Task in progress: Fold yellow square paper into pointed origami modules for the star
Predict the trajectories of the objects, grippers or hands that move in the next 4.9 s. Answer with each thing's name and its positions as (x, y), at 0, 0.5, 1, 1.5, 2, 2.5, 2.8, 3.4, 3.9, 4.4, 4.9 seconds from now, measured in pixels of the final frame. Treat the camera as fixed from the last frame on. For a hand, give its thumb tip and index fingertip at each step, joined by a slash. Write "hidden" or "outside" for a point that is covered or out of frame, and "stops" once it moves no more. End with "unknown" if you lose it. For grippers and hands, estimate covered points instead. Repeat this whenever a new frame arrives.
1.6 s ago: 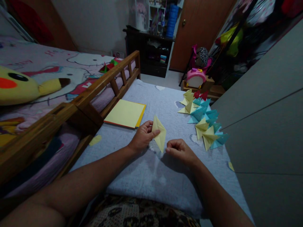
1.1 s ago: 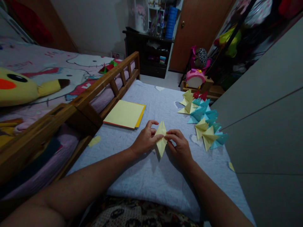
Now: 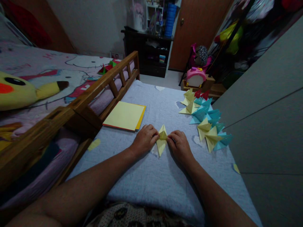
folded yellow origami paper: (162, 139) (162, 140) (163, 140) (161, 140) (162, 140) (161, 139) (161, 139) (163, 139) (163, 132) stops
left hand: (158, 136)/(158, 138) (158, 135)/(157, 138) (159, 135)/(156, 138) (158, 135)/(155, 137) (156, 139)/(159, 139) (156, 145)/(160, 139) (157, 146)/(160, 142) (157, 147)/(163, 140) (160, 146)/(165, 142) stops
right hand: (168, 138)/(165, 140) (168, 139)/(166, 141) (169, 138)/(168, 140) (166, 142)/(160, 142) (166, 143)/(160, 141) (165, 145)/(159, 139) (164, 145)/(159, 139) (170, 145)/(165, 141) (161, 149)/(159, 135) (159, 147)/(160, 133) (160, 144)/(160, 131)

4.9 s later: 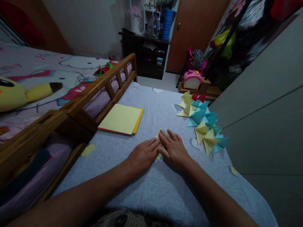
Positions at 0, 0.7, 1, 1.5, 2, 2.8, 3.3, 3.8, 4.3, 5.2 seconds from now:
folded yellow origami paper: (159, 137) (161, 141) (161, 142) (158, 142) (161, 141) (159, 145) (158, 139) stops
left hand: (158, 152)/(163, 146) (154, 150)/(161, 146) (155, 149)/(161, 147) (155, 143)/(158, 139) (157, 143)/(155, 138) (154, 145)/(156, 146) (153, 145)/(153, 148) (154, 141)/(153, 146) (154, 140)/(153, 144) (153, 139)/(154, 139)
right hand: (158, 147)/(158, 134) (164, 134)/(163, 125) (165, 142)/(166, 142) (162, 143)/(161, 140) (174, 147)/(167, 136) (163, 149)/(159, 147) (164, 144)/(161, 146) (163, 142)/(162, 144) (163, 140)/(162, 142) (163, 139)/(163, 142)

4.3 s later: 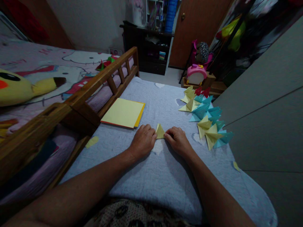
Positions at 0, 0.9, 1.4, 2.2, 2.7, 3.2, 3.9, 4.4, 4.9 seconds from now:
left hand: (156, 134)/(154, 138) (154, 133)/(155, 133) (156, 136)/(162, 133) (156, 136)/(162, 133) (156, 136)/(163, 132) (155, 137)/(163, 132) (155, 136)/(162, 132) (156, 142)/(156, 143) (153, 143)/(153, 146)
right hand: (165, 134)/(164, 137) (164, 133)/(165, 137) (165, 133)/(166, 137) (166, 134)/(166, 136) (161, 135)/(162, 137) (162, 136)/(163, 135) (165, 139)/(160, 137) (164, 143)/(158, 142) (166, 145)/(162, 143)

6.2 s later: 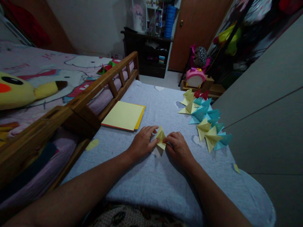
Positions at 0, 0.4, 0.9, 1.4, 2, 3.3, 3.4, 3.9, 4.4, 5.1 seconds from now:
left hand: (157, 139)/(159, 129) (157, 139)/(158, 133) (159, 141)/(161, 143) (161, 139)/(163, 140) (160, 138)/(162, 141) (162, 140)/(162, 142) (162, 141)/(162, 142) stops

